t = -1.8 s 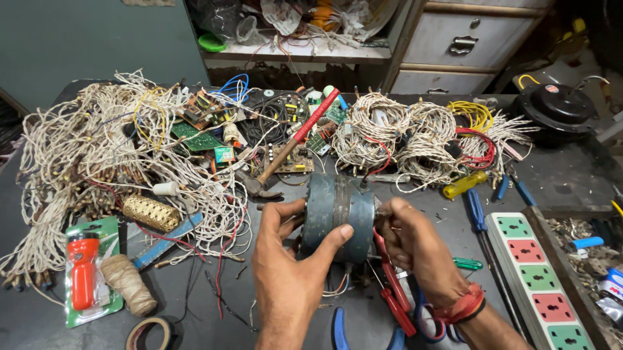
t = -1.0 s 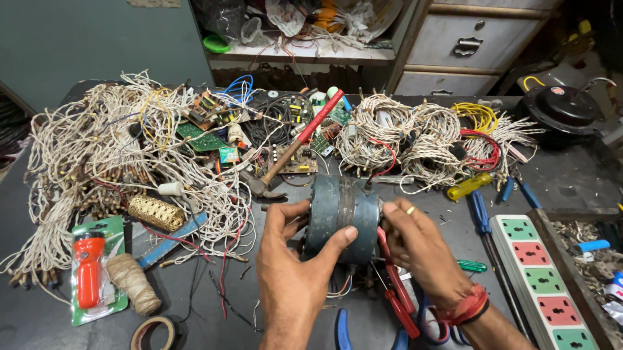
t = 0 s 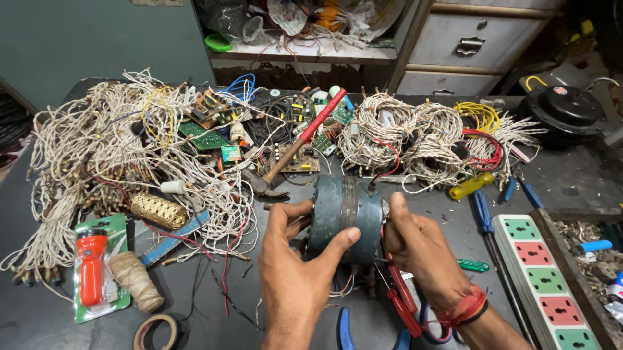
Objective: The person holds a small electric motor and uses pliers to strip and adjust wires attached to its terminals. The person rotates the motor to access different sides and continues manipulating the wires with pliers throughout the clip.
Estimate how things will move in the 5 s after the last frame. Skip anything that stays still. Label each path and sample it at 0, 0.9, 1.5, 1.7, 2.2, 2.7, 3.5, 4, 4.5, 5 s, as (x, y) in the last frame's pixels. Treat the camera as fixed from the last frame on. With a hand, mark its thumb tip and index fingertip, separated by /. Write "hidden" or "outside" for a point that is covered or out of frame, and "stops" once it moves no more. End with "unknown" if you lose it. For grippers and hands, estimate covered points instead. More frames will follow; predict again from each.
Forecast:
red-handled pliers: (386, 249) (386, 249) (386, 249) (386, 249) (386, 249) (386, 249) (386, 249) (386, 249) (386, 249) (417, 221)
right hand: (398, 202)/(408, 243) (391, 215)/(394, 234) (396, 207)/(398, 238) (393, 207)/(400, 236) (393, 216)/(389, 225) (392, 211)/(393, 232) (393, 214)/(386, 226) (391, 218)/(385, 234) (395, 260)/(417, 233) (451, 246)/(458, 237)

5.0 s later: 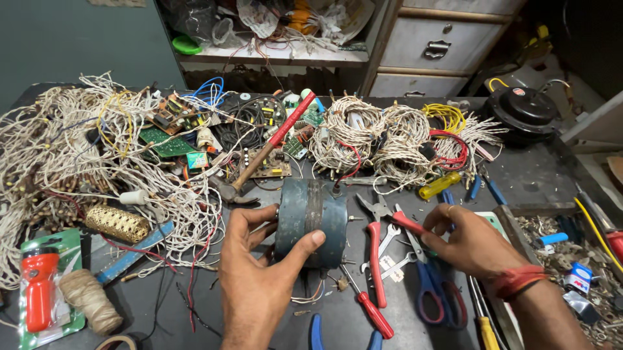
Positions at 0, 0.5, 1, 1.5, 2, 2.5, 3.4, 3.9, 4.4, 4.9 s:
small red-handled screwdriver: (368, 304) (368, 304) (368, 304) (368, 304) (393, 318) (462, 286) (445, 263) (429, 242) stops
steel open-ended spanner: (397, 266) (392, 274) (404, 278) (420, 283) (416, 283) (413, 283) (413, 283) (402, 279) (396, 276) (394, 278)
blue and red scissors: (431, 282) (431, 282) (463, 309) stops
right hand: (422, 244)/(428, 235) (399, 276)/(402, 260) (413, 284)/(418, 272) (431, 284)/(427, 259) (371, 296)/(378, 278) (420, 271)/(434, 263) (405, 267)/(412, 256) (415, 287)/(412, 271) (395, 292)/(411, 278) (405, 292)/(410, 281)

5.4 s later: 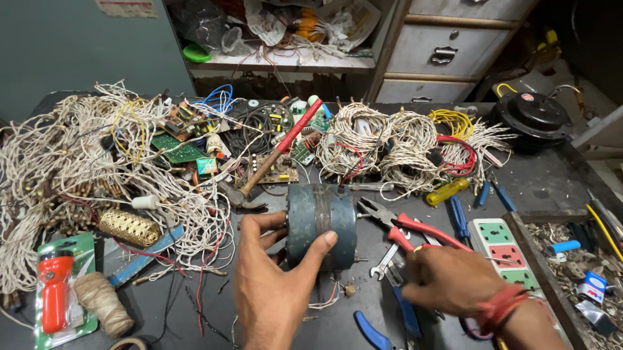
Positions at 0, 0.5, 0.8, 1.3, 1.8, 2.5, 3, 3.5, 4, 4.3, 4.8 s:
steel open-ended spanner: (397, 282) (408, 208) (400, 221) (417, 199) (403, 203) (391, 209) (392, 252) (383, 221) (367, 204) (374, 220) (376, 232)
left hand: (334, 233)/(280, 216) (340, 238)/(280, 191) (341, 240)/(281, 192) (340, 241)/(283, 196) (347, 260)/(290, 206) (367, 269)/(303, 191) (359, 256)/(297, 185) (361, 261)/(303, 187) (363, 272)/(307, 194) stops
right hand: (409, 292)/(419, 282) (415, 205)/(422, 186) (398, 218)/(395, 198) (410, 204)/(403, 195) (396, 199)/(392, 182) (382, 211)/(382, 205) (382, 259)/(378, 232) (392, 226)/(402, 196) (359, 175)/(352, 165) (367, 205)/(366, 217) (382, 238)/(377, 260)

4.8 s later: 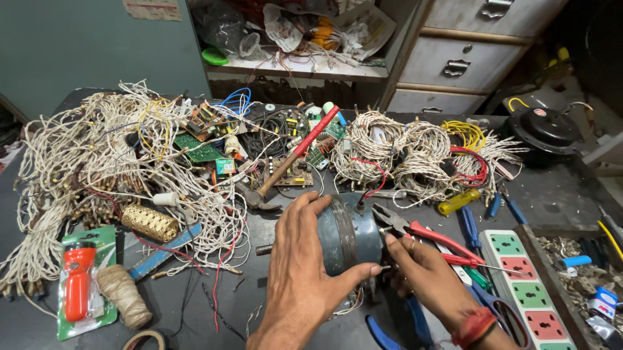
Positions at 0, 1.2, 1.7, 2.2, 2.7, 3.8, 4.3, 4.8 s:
steel open-ended spanner: (386, 237) (393, 214) (382, 189) (378, 213) (383, 222) (395, 239) (391, 234) (402, 233)
right hand: (391, 244)/(386, 265) (406, 200)/(399, 194) (381, 148)/(378, 162) (360, 176)/(357, 182) (372, 231)/(363, 225) (403, 252)/(421, 293) (395, 245)/(418, 260) (425, 245)/(437, 249)

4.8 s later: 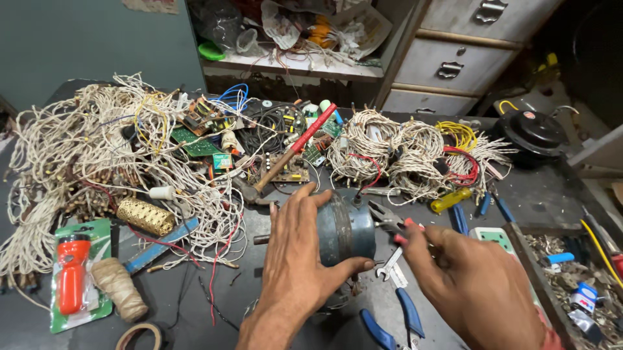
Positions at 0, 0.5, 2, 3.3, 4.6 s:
blue-grey electric motor: (339, 230) (335, 224) (330, 220) (326, 230) (327, 230)
steel open-ended spanner: (397, 231) (410, 217) (382, 227) (406, 259) (372, 280)
left hand: (370, 268)/(323, 187) (367, 254)/(298, 175) (327, 236)/(281, 223) (325, 208)/(308, 187) (328, 207)/(311, 185)
right hand: (420, 243)/(431, 247) (426, 238)/(402, 254) (394, 240)/(369, 248) (415, 278)/(416, 257) (361, 305)/(364, 286)

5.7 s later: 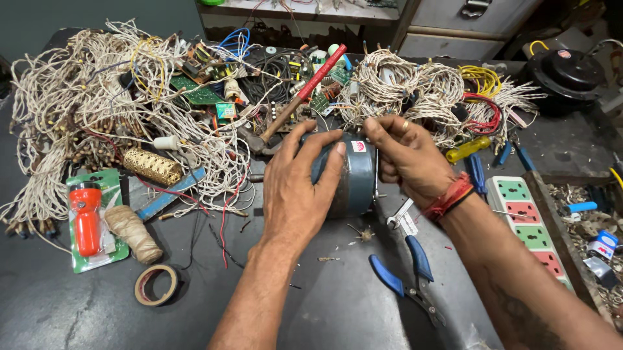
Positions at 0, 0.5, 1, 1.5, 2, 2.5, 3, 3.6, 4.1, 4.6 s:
steel open-ended spanner: (377, 170) (375, 183) (375, 195) (382, 218) (380, 213) (390, 230) (394, 196) (378, 177) (368, 177) (372, 187)
left hand: (340, 151)/(335, 133) (337, 148)/(331, 131) (333, 147)/(328, 132) (331, 147)/(327, 132) (355, 139)/(332, 141) (349, 142)/(332, 141) (349, 144)/(333, 142) (350, 148)/(333, 143) (347, 148)/(332, 144) (348, 153)/(335, 146)
right hand: (369, 124)/(365, 132) (369, 160)/(363, 178) (375, 186)/(388, 211) (391, 209)/(398, 259) (386, 218)/(391, 261) (386, 248)/(406, 280) (387, 220)/(395, 194) (380, 130)/(378, 140) (364, 142)/(368, 153) (374, 155)/(377, 146)

